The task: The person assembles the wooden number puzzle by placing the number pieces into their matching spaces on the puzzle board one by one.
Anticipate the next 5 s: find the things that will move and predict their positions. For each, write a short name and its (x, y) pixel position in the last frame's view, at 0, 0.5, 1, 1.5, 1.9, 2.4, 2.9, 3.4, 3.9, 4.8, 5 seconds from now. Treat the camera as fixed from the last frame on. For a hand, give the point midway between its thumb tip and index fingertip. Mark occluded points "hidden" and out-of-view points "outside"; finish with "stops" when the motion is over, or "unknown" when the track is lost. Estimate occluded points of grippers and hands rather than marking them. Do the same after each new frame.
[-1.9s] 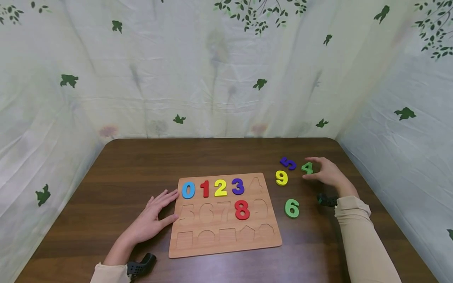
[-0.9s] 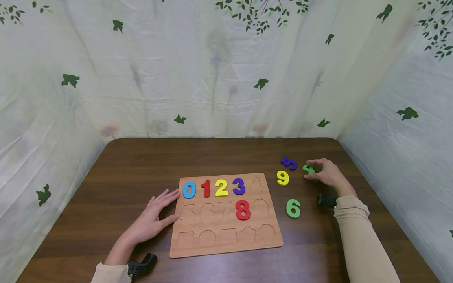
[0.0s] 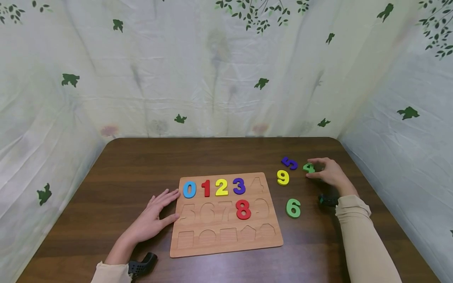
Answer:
green number 4 piece: (309, 167) (309, 168) (309, 167) (308, 168) (308, 169) (307, 170) (298, 168) (281, 169) (267, 176) (257, 183) (257, 183)
right hand: (300, 168) (303, 168) (302, 167) (301, 169) (301, 170) (301, 171) (292, 168) (276, 170) (262, 177) (251, 184) (251, 184)

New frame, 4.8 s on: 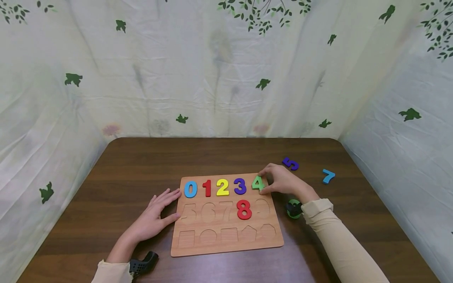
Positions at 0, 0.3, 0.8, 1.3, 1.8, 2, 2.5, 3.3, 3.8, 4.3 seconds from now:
right hand: (252, 184) (252, 185) (252, 185) (251, 185) (252, 184) (256, 178) (275, 165) (284, 168) stops

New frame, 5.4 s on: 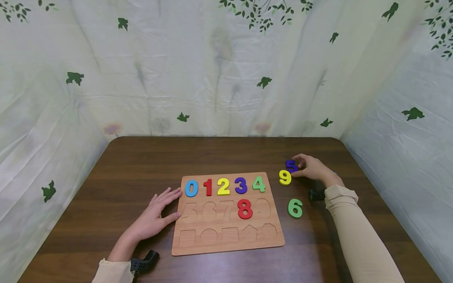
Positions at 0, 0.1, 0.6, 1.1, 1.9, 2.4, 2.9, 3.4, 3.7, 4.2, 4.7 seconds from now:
purple number 5 piece: (292, 166) (292, 166) (292, 167) (285, 167) (265, 172) (249, 177) (232, 191) (213, 200) (203, 207) (192, 210) (189, 212)
right hand: (285, 167) (285, 167) (285, 169) (279, 168) (259, 174) (244, 181) (225, 193) (207, 204) (198, 209) (187, 212) (184, 214)

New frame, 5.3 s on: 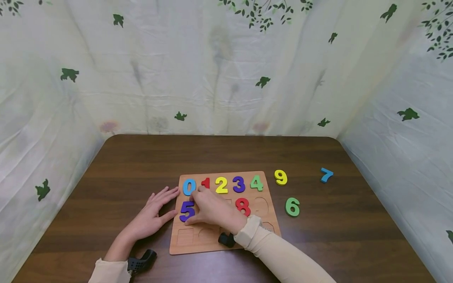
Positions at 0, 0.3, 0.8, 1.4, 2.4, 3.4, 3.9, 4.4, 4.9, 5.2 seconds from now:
right hand: (182, 213) (182, 212) (182, 213) (200, 206) (256, 194) (282, 201) (284, 204) (284, 206) stops

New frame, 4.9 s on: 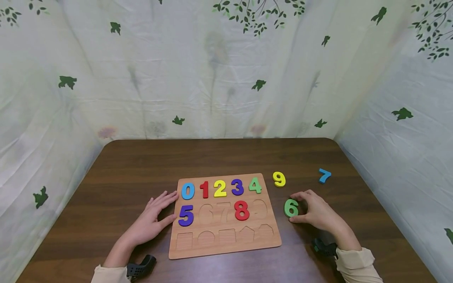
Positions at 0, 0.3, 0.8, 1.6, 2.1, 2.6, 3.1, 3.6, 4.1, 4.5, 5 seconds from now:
green number 6 piece: (291, 208) (291, 208) (290, 206) (273, 198) (252, 197) (231, 203) (216, 208) (205, 212) (201, 214) (203, 213) (206, 214)
right hand: (283, 209) (283, 209) (282, 208) (265, 200) (244, 200) (222, 205) (208, 211) (197, 215) (193, 217) (195, 216) (197, 215)

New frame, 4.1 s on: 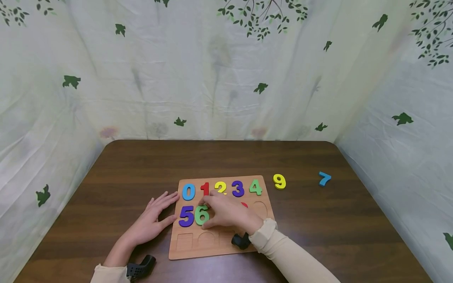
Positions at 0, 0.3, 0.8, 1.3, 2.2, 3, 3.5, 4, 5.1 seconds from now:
right hand: (194, 218) (196, 217) (198, 216) (198, 217) (236, 193) (289, 174) (306, 173) (313, 175) (314, 177)

